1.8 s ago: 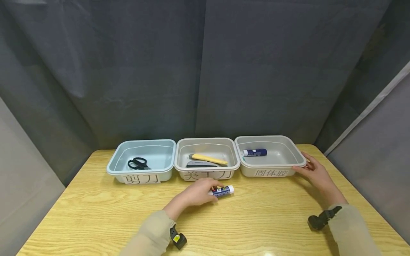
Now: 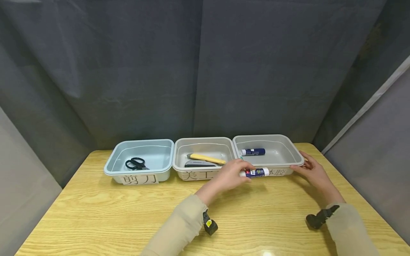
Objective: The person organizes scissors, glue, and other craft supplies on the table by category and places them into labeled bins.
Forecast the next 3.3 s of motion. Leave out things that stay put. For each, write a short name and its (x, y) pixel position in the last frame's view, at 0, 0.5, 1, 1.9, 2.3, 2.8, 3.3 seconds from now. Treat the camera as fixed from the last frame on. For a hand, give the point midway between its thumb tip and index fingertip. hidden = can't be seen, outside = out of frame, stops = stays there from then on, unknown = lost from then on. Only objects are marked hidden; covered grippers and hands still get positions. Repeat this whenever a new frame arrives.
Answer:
blue and white glue stick: (255, 173) (255, 162) (255, 155) (260, 155) stops
left hand: (258, 173) (258, 163) (258, 155) (263, 155) (263, 157) (257, 156) (252, 161)

